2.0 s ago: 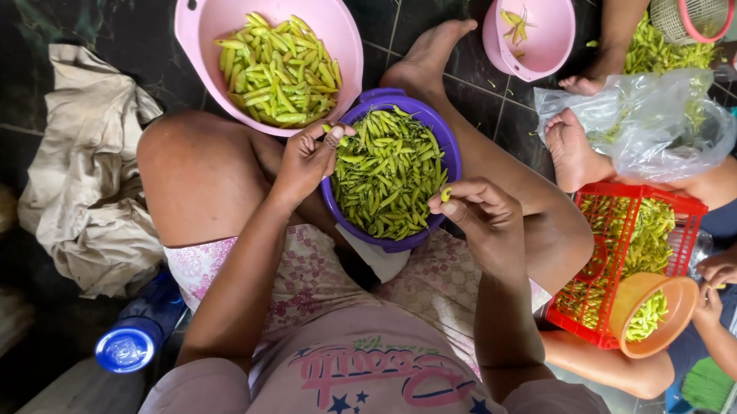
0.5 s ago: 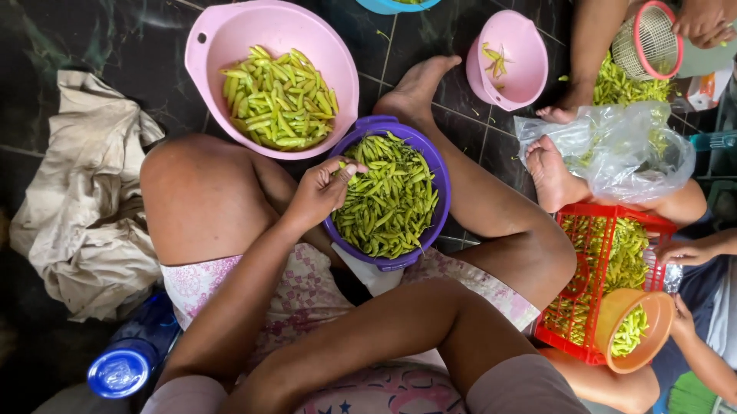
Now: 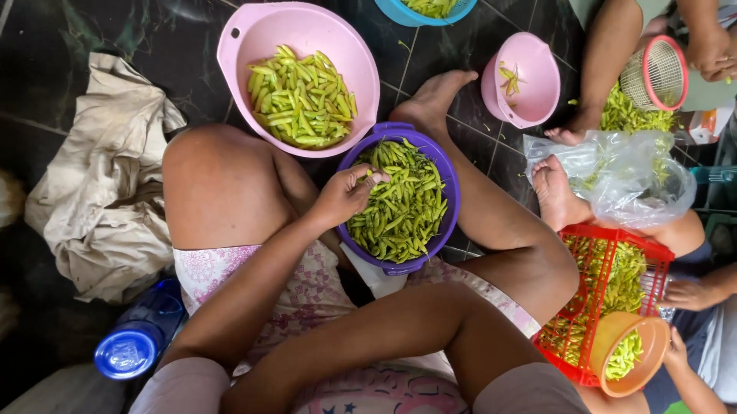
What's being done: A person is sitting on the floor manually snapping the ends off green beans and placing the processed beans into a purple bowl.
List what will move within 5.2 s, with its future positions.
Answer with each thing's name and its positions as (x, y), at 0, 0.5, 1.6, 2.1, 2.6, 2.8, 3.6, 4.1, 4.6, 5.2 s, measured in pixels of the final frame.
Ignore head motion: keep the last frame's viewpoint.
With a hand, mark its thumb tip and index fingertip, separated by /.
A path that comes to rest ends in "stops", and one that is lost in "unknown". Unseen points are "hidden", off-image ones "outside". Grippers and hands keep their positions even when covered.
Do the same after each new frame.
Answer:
small green pod: (370, 174) (372, 185) (368, 172) (341, 149) hidden hidden hidden hidden hidden hidden
slender yellow-green pod: hidden hidden hidden (417, 190) (426, 187) (400, 188) (395, 185) (393, 192) (382, 174) (389, 183)
left hand: (376, 181)/(389, 182) (377, 193)/(388, 193) (373, 177)/(387, 176) (348, 150)/(359, 140) (357, 149)/(351, 109) (386, 187)/(398, 161) (390, 188)/(396, 185) (388, 191)/(398, 195) (377, 173)/(385, 188) (385, 182)/(389, 195)

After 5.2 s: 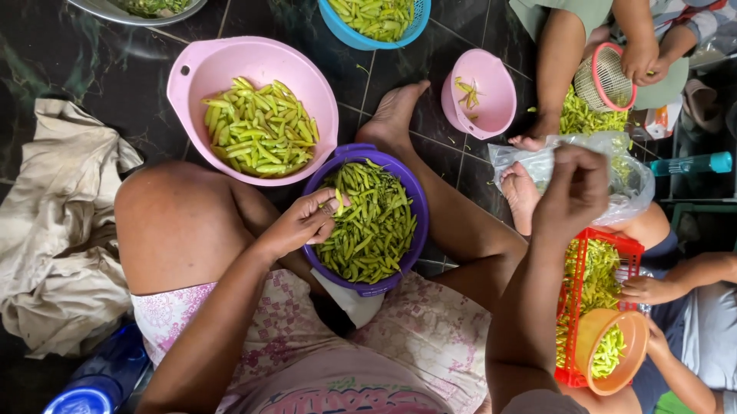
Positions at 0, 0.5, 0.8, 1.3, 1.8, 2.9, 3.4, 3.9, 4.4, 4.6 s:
light green pod: hidden hidden hidden hidden hidden (383, 213) (396, 219) (381, 206) (401, 219) (408, 224)
left hand: (335, 200)/(341, 213) (330, 195)/(343, 207) (330, 197)/(348, 198) (319, 195)/(343, 189) (309, 198)/(336, 181) (323, 206)/(345, 196) (322, 205)/(343, 195) (330, 208)/(347, 194) (326, 205)/(342, 185) (325, 205)/(342, 185)
right hand: (559, 151)/(559, 156) (440, 179)/(435, 178) (344, 213)/(344, 180) (358, 201)/(354, 180) (400, 194)/(396, 184) (388, 219)/(386, 205) (401, 218)/(400, 214) (390, 209)/(384, 211) (402, 218)/(401, 205) (406, 223)/(407, 218)

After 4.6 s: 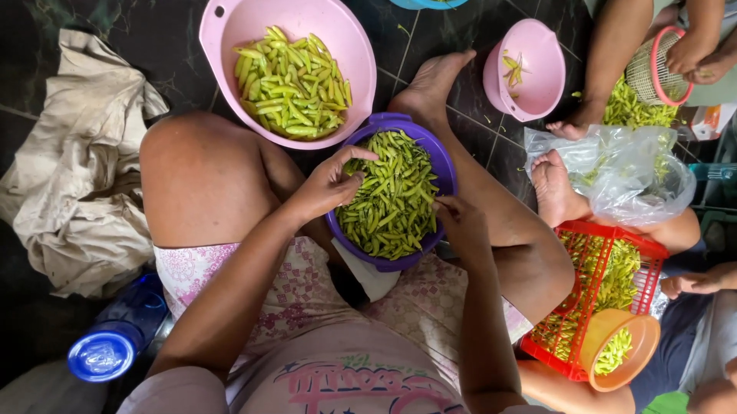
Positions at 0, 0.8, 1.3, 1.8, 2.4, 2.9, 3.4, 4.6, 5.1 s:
light green pod: (436, 205) (373, 179) (375, 184) (367, 174) (355, 173) (366, 182) (377, 123) hidden hidden
pale yellow-green pod: hidden hidden hidden hidden hidden hidden hidden (437, 186) (374, 184)
left hand: (358, 176)/(378, 157) (364, 171)/(384, 163) (367, 172)/(386, 181) (373, 183)/(381, 194) (355, 172)/(362, 180) (358, 168)/(365, 179) (344, 162)/(367, 150) (350, 165)/(377, 149) (370, 179)/(396, 171)
right hand: (436, 204)/(436, 199) (382, 185)/(378, 178) (383, 191)/(380, 194) (378, 208)/(370, 210) (534, 138)/(529, 129) (380, 182)/(377, 151) (389, 146)/(385, 125) (436, 200)/(441, 188) (378, 196)/(376, 182)

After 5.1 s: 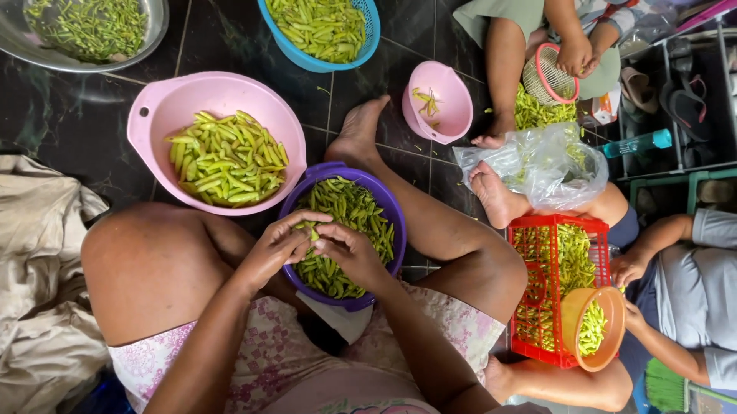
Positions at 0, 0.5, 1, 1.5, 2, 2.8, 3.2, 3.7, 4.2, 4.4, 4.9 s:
pale yellow-green pod: (312, 233) (305, 220) (303, 232) (301, 230) hidden hidden hidden hidden hidden hidden hidden
long yellow-green pod: hidden hidden hidden hidden hidden hidden (345, 222) (352, 219) (327, 221) (318, 224) (329, 242)
left hand: (305, 231)/(327, 217) (309, 231)/(324, 228) (297, 223)/(324, 232) (296, 224)/(321, 229) (296, 226)/(302, 199) (291, 232)/(302, 206) (290, 230)/(307, 212) (293, 230)/(311, 218) (313, 230)/(328, 222) (317, 229)/(324, 223) (324, 236)/(326, 224)
right hand: (319, 243)/(316, 231) (314, 239)/(311, 225) (322, 252)/(315, 253) (317, 236)/(318, 205) (323, 156)/(313, 138) (320, 220)/(332, 197) (342, 231)/(345, 211) (350, 224)/(352, 213) (334, 227)/(329, 209) (326, 233)/(317, 212) (333, 233)/(324, 215)

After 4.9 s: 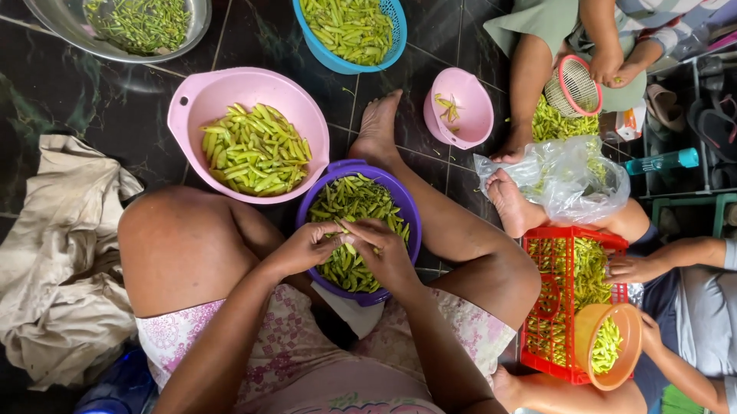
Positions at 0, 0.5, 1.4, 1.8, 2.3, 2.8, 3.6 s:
long yellow-green pod: (348, 245) (347, 249) (329, 228) (337, 214) (321, 216) (329, 214) (296, 208)
left hand: (344, 239)/(346, 227) (343, 240)/(352, 231) (321, 218)/(338, 220) (329, 223)/(339, 212) (329, 221)/(331, 220) (330, 220)/(335, 223) (296, 208)/(305, 206)
right hand: (353, 236)/(345, 218) (360, 236)/(353, 228) (338, 232)/(334, 231) (352, 221)/(351, 215) (341, 225)/(341, 218) (345, 228)/(342, 223) (313, 241)/(310, 232)

